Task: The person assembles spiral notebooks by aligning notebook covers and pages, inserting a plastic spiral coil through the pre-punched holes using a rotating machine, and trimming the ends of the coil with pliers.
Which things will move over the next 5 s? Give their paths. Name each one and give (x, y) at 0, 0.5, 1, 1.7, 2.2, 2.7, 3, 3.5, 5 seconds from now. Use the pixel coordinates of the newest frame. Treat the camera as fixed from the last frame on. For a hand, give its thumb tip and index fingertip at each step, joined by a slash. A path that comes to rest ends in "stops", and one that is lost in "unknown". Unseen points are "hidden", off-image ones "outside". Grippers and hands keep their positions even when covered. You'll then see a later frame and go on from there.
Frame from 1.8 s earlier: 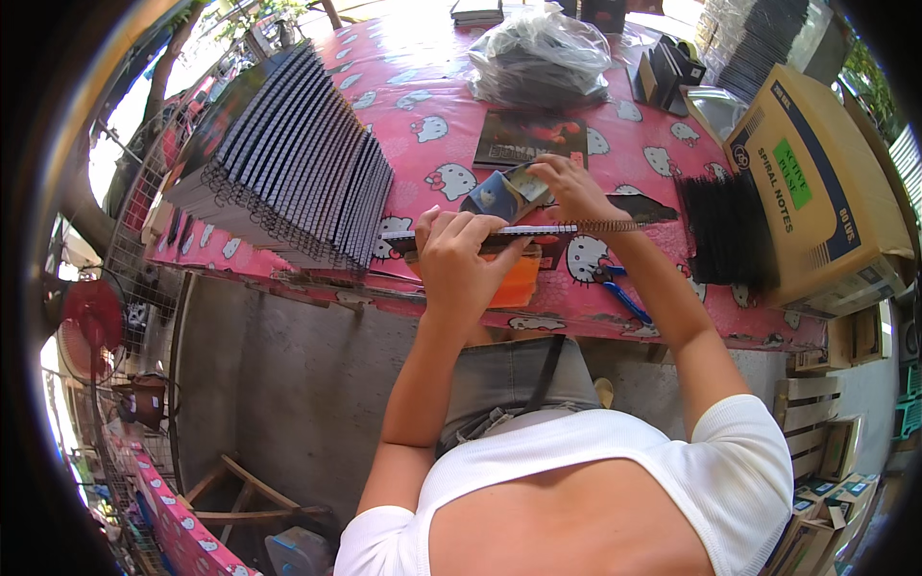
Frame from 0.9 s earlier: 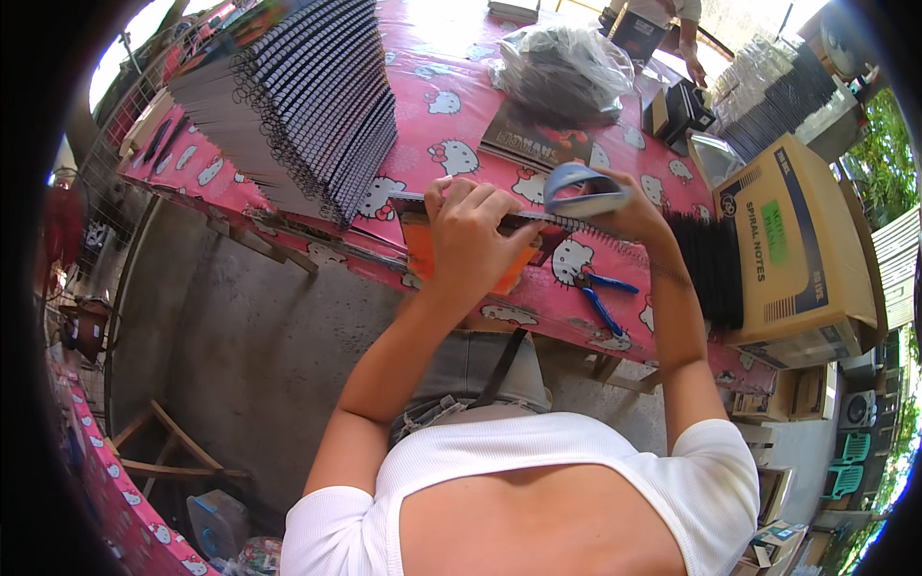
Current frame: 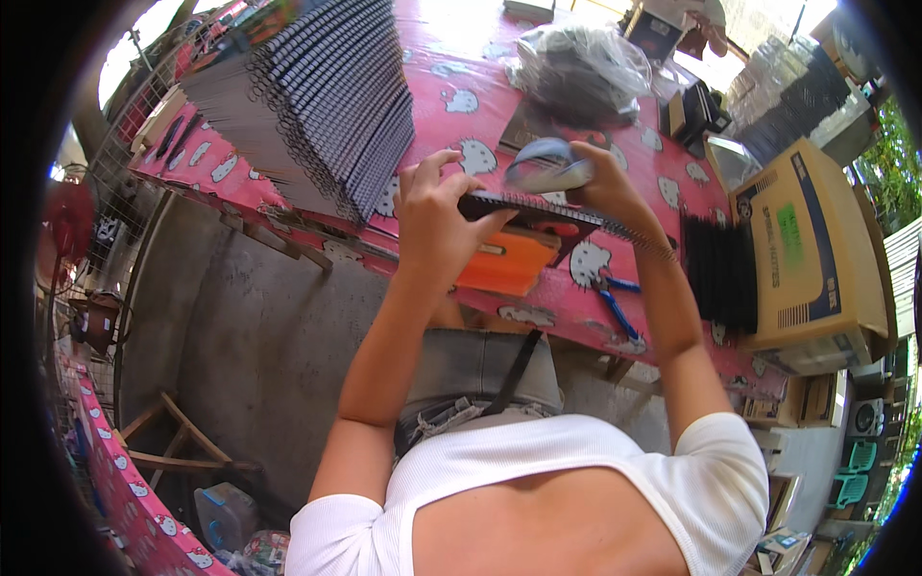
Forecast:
blue and white slipper: (549, 167) (555, 142) (522, 180) (590, 198) stops
blue-handled pliers: (615, 295) (615, 295) (615, 295) (584, 307) (584, 300) (650, 290) (688, 304) stops
dark-covered notebook: (519, 223) (513, 221) (519, 217) (478, 212) (478, 216) outside (282, 8) stops
dark-covered notebook: (536, 130) (536, 130) (536, 130) (536, 130) (536, 130) (536, 130) (536, 130) (583, 141) (514, 228)
black spiral coil: (576, 215) (535, 204) (514, 198) (551, 228) (551, 234) hidden hidden hidden hidden
left hand: (508, 212)/(480, 187) (471, 201)/(439, 170) (442, 195)/(430, 165) (522, 282)/(521, 265) (509, 281)/(516, 274) (177, 6)/(146, 45) (202, 45)/(189, 59) (182, 49)/(161, 64) (558, 238)/(570, 168)
right hand: (566, 200)/(554, 162) (534, 182)/(516, 153) (542, 207)/(551, 185) (569, 330)/(583, 286) (557, 323)/(550, 298) (605, 291)/(620, 266) (607, 183)/(620, 179) (614, 165)/(627, 167) (680, 224)/(694, 224)

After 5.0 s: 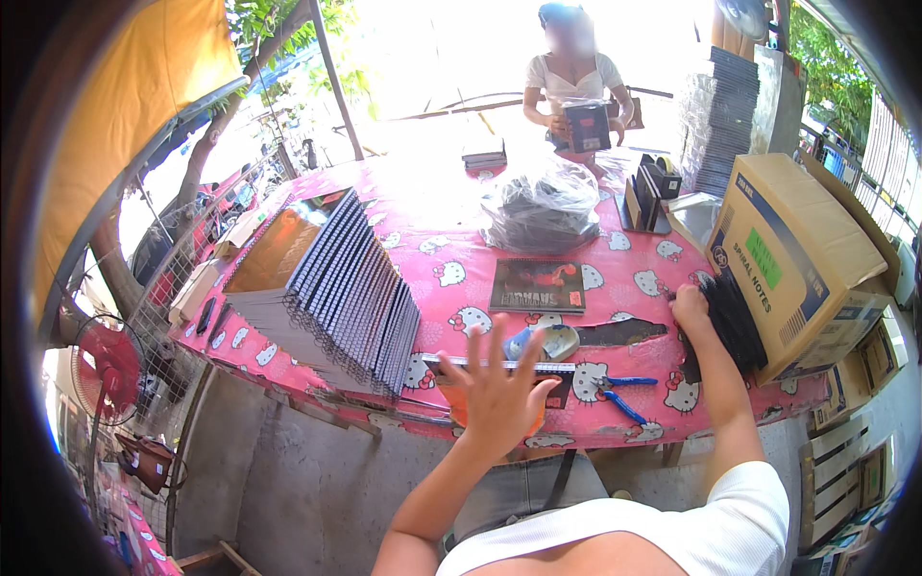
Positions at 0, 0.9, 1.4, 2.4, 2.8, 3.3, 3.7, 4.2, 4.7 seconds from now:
blue and white slipper: (542, 343) (542, 343) (542, 343) (542, 343) (542, 343) (534, 345) (643, 298) (550, 325) (510, 311)
black spiral coil: hidden (613, 363) (608, 358) (593, 363) (593, 363) (598, 361) (598, 361) (576, 355) (542, 348)
left hand: (543, 374)/(524, 324) (561, 368)/(552, 357) (546, 367)/(534, 358) (551, 375)/(539, 366) (548, 374)/(537, 366) (547, 373)/(528, 339) (543, 371)/(523, 361) (519, 365)/(491, 350) (487, 362)/(455, 342)
right hand: (668, 303)/(681, 296) (583, 368)/(573, 353) (583, 362)/(585, 348) (563, 366)/(569, 357) (562, 367)/(570, 350) (575, 363)/(570, 339) (575, 329)/(570, 305) (564, 346)/(548, 325) (532, 334)/(515, 316)

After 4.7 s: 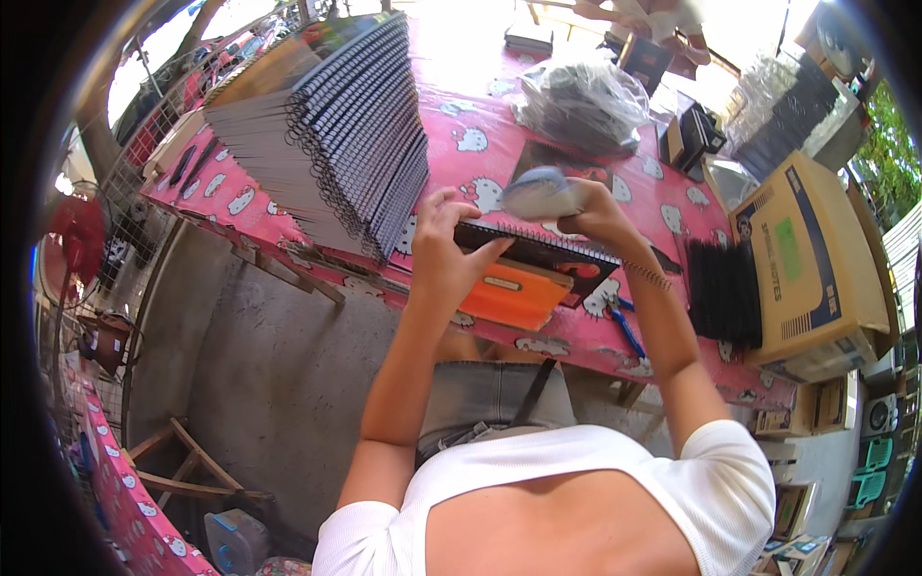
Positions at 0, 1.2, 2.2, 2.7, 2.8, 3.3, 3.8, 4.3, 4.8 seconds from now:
blue and white slipper: (542, 194) (536, 221) stops
dark-covered notebook: (534, 256) (535, 251) (307, 55) (286, 54) stops
dark-covered notebook: (562, 167) (562, 167) (562, 167) (562, 167) (568, 181) (583, 216) (527, 255) (515, 254) (518, 255)
black spiral coil: (569, 245) (545, 234) hidden hidden hidden hidden hidden hidden hidden
black spiral coil: hidden hidden hidden hidden hidden hidden hidden (688, 233) (642, 271)
left hand: (506, 242)/(476, 210) (541, 242)/(551, 224) (200, 62)/(234, 85) (469, 276)/(436, 217) (546, 255)/(521, 214) (503, 200)/(484, 173) (457, 244)/(403, 214) (571, 257)/(568, 206) (588, 260)/(579, 247)
right hand: (559, 227)/(544, 202) (559, 236)/(576, 221) (390, 8)/(392, 9) (589, 196)/(609, 194) (609, 201)/(626, 197) (615, 251)/(634, 228) (551, 308)/(588, 262) (663, 233)/(670, 219) (612, 268)/(614, 250)

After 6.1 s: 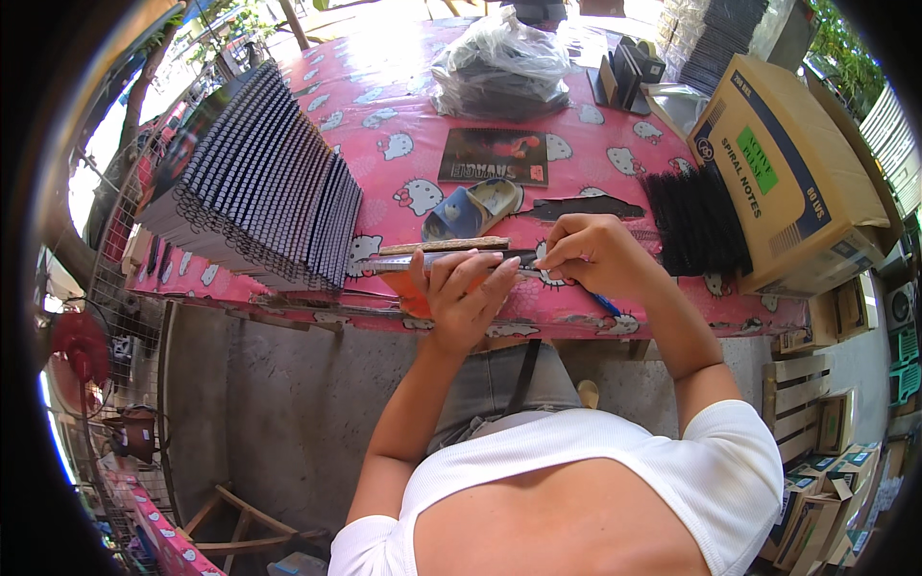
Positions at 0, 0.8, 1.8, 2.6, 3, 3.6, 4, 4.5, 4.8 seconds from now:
blue and white slipper: (473, 209) (473, 209) (451, 199) (521, 170) (476, 188) (445, 188) (475, 160) (537, 169) (577, 177)
dark-covered notebook: (447, 261) (444, 249) (460, 248) (451, 254) (453, 253) (455, 248) (453, 246) stops
black spiral coil: (591, 261) (567, 225) (556, 229) (530, 220) (507, 225) (487, 220) (488, 219) (484, 213) (478, 223)
left hand: (512, 278)/(514, 264) (507, 243)/(493, 226) (490, 239)/(461, 219) (480, 239)/(439, 197) (432, 246)/(404, 231) (414, 236)/(378, 220) (401, 239)/(377, 222) (425, 235)/(406, 229) (429, 239)/(411, 237)
right hand: (552, 270)/(539, 264) (533, 234)/(537, 218) (482, 214)/(477, 194) (529, 217)/(506, 185) (503, 220)/(475, 187) (466, 211)/(448, 189) (502, 182)/(497, 151) (451, 174)/(468, 88) (449, 283)/(464, 203)

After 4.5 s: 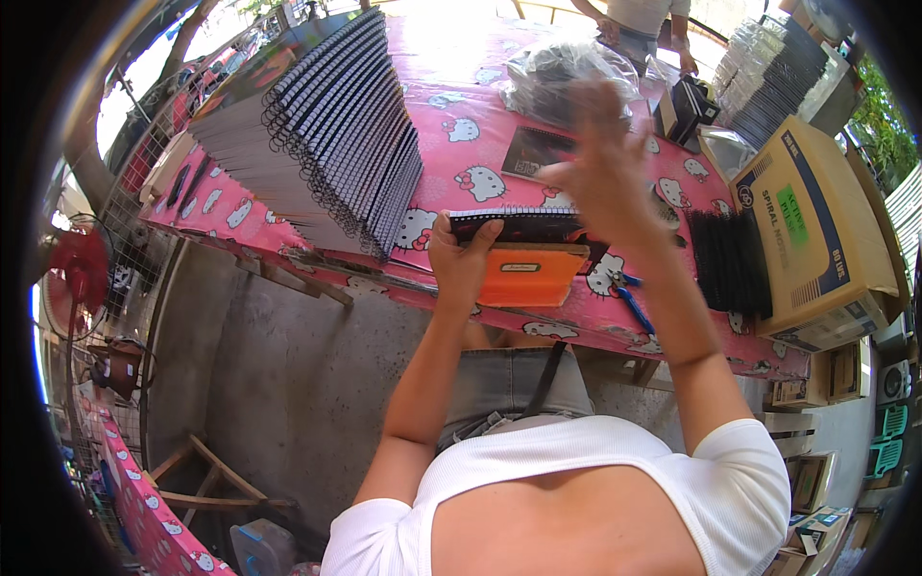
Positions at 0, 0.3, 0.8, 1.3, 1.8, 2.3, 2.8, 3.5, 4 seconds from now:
blue and white slipper: (604, 178) (647, 193) stops
black spiral coil: (562, 212) (565, 219) (566, 224) (563, 225) (566, 228) (567, 223) (565, 227) (556, 220) (538, 222)
left hand: (496, 221)/(476, 210) (501, 225)/(481, 219) (498, 233)/(487, 215) (502, 237)/(488, 220) (498, 237)/(482, 209) (464, 240)/(453, 219) (459, 243)/(453, 221) (456, 236)/(448, 217) (459, 242)/(453, 222)
right hand: (539, 168)/(578, 92) (519, 271)/(549, 198) (529, 224)/(531, 214) (533, 230)/(536, 208) (513, 269)/(517, 230) (480, 270)/(500, 232) (473, 265)/(488, 222) (461, 228)/(467, 216) (480, 230)/(502, 210)

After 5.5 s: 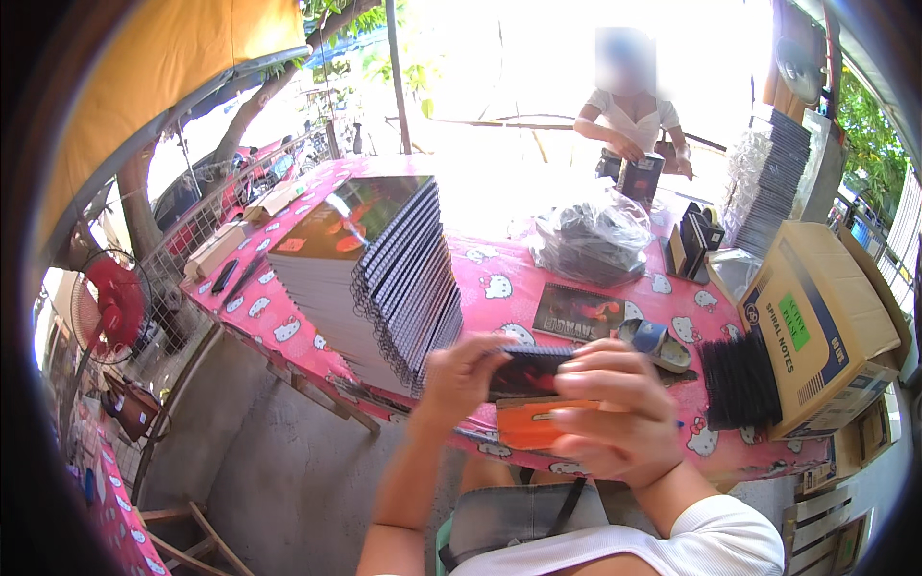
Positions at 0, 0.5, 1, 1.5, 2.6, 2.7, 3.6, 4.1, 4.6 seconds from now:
dark-covered notebook: (540, 372) (347, 204) (357, 209) stops
dark-covered notebook: (579, 314) (579, 314) (579, 314) (579, 317) (613, 354) (600, 353) (562, 375) (546, 391) (547, 388)
black spiral coil: (540, 350) (305, 184) hidden hidden hidden hidden hidden hidden hidden
left hand: (501, 350)/(499, 331) (276, 219)/(277, 212) (192, 309)/(226, 229) (637, 564)/(837, 451) (528, 355)/(532, 348) (522, 358)/(517, 348) (537, 368)/(503, 331) (476, 365)/(453, 352) (501, 358)/(466, 338)
right hand: (555, 450)/(558, 412) (448, 140)/(454, 145) (499, 246)/(512, 239) (589, 319)/(600, 313) (645, 340)/(674, 321) (658, 338)/(690, 318) (597, 411)/(602, 394) (591, 426)/(610, 378) (707, 369)/(714, 364)

